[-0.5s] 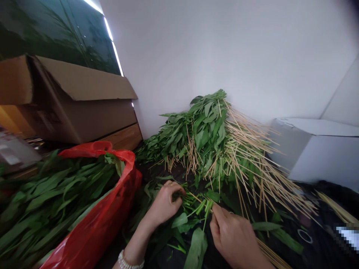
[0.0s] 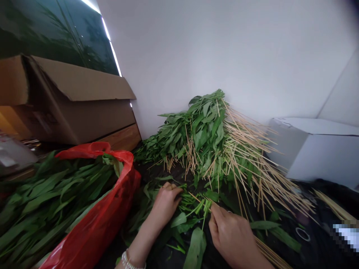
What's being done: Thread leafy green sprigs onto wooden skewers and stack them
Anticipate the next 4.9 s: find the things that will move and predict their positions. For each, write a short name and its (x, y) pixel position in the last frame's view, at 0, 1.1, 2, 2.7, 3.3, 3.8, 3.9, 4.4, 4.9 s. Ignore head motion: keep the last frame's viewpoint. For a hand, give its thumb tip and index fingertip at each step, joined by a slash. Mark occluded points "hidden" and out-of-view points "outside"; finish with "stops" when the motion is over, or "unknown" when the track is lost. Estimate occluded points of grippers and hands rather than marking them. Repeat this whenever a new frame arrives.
leafy green sprig: (181, 194) (183, 189) (184, 187) (184, 186) (185, 186) (186, 188) (186, 188) (189, 191) (199, 197)
left hand: (180, 197)/(185, 193) (183, 188)/(187, 185) (185, 187)/(188, 185) (185, 188)/(188, 184) (185, 188)/(187, 186) (186, 189)/(189, 188) (187, 190)/(189, 189) (191, 194)/(193, 194) (181, 185)/(186, 187)
right hand: (217, 216)/(210, 210) (219, 214)/(210, 212) (218, 212)/(210, 213) (218, 212)/(210, 213) (218, 212)/(210, 212) (221, 215)/(211, 212) (221, 217)/(210, 212) (221, 220)/(208, 211) (220, 212)/(214, 215)

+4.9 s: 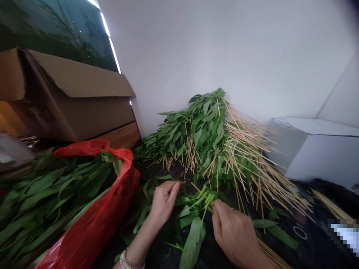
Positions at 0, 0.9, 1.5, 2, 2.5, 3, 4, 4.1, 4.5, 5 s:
wooden skewer with leafy sprigs: (208, 197) (194, 217) (203, 200) stops
leafy green sprig: hidden (191, 200) (174, 179) (181, 185) (184, 188) (183, 186) (186, 187) (186, 187) (187, 187) (193, 195)
left hand: (180, 184)/(186, 185) (192, 201)/(194, 201) (173, 180)/(174, 177) (182, 183)/(186, 182) (190, 190)/(193, 191) (187, 187)/(192, 187) (188, 189)/(186, 188) (187, 190)/(186, 190) (187, 190)/(187, 190) (193, 196)/(194, 196)
right hand: (219, 210)/(213, 214) (206, 225)/(203, 234) (217, 211)/(209, 212) (214, 212)/(207, 211) (215, 211)/(208, 210) (215, 212)/(207, 209) (217, 213)/(208, 211) (218, 213)/(207, 209) (220, 216)/(207, 210) (219, 215)/(207, 212)

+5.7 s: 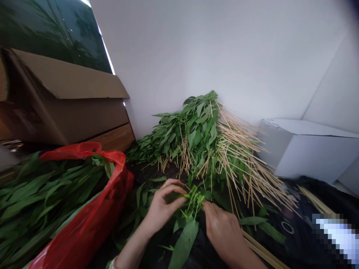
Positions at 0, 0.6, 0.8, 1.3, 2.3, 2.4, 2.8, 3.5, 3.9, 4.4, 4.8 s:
leafy green sprig: (186, 196) (176, 185) (177, 186) (177, 186) (177, 186) (177, 186) (180, 187) (183, 190) (186, 193) hidden hidden
leafy green sprig: hidden hidden hidden hidden hidden hidden hidden hidden hidden (185, 217) (168, 202)
left hand: (186, 198)/(185, 196) (180, 187)/(179, 184) (179, 187)/(179, 185) (181, 188)/(180, 185) (180, 187)/(179, 185) (181, 188)/(179, 186) (183, 190)/(182, 188) (183, 192)/(183, 193) (182, 191)/(184, 192) (185, 230)/(192, 216) (162, 191)/(164, 192)

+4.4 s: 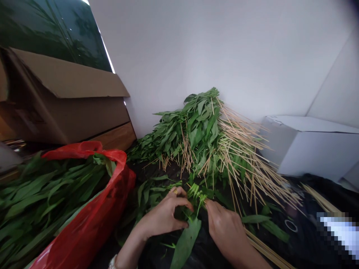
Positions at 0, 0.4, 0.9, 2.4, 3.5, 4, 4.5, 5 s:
wooden skewer with leafy sprigs: (200, 196) (198, 196) (196, 197) (195, 197) (196, 197) (196, 197) (187, 192) (188, 178)
leafy green sprig: (187, 215) (170, 200) (173, 194) (175, 194) (178, 195) (182, 196) hidden hidden
left hand: (187, 228)/(194, 214) (164, 189)/(166, 190) (178, 182)/(180, 182) (183, 187)/(182, 185) (182, 189)/(182, 190) (184, 191)/(186, 193) (185, 192)/(184, 190) (179, 184)/(176, 177)
right hand: (215, 211)/(204, 206) (214, 212)/(203, 206) (210, 210)/(200, 207) (210, 211)/(200, 207) (211, 211)/(201, 209) (212, 212)/(202, 210) (207, 210)/(201, 202) (223, 196)/(212, 191)

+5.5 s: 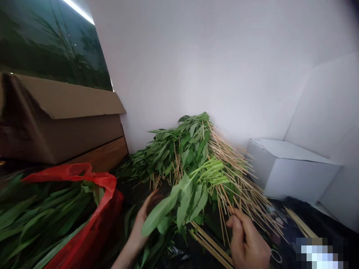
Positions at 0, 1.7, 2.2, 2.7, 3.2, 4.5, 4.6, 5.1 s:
wooden skewer with leafy sprigs: (219, 182) (126, 179) (173, 141) (175, 144) stops
bare wooden skewer: hidden hidden hidden hidden hidden (211, 242) (212, 243) (207, 226)
broad-leafed green sprig: hidden hidden hidden hidden (167, 246) (170, 241) (170, 242) (167, 227)
left hand: (161, 210)/(158, 191) (169, 219)/(173, 220) unknown
right hand: (235, 221)/(228, 211) (175, 197)/(164, 206) (167, 150)/(170, 148) (168, 173)/(170, 168) (197, 240)/(190, 245) (219, 249)/(209, 246) (219, 249)/(209, 246) (205, 225)/(201, 224)

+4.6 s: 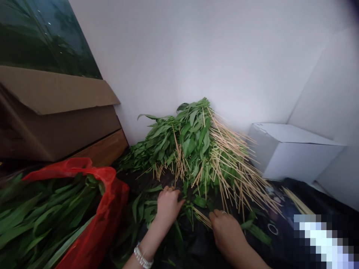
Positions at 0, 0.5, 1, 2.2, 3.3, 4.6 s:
bare wooden skewer: (214, 223) (210, 209) (215, 214) (209, 211) (210, 212) (210, 217)
broad-leafed green sprig: (176, 224) (172, 213) (169, 217) (166, 225) (170, 225) (168, 229)
left hand: (182, 199)/(180, 198) (182, 186)/(181, 186) (179, 188)/(176, 186) (176, 192)/(176, 189) (176, 193)/(176, 190) (177, 196)/(175, 194)
right hand: (222, 227)/(212, 225) (208, 209)/(204, 208) (199, 210)/(193, 199) (202, 209)/(196, 203) (204, 209)/(197, 203) (204, 213)/(195, 205)

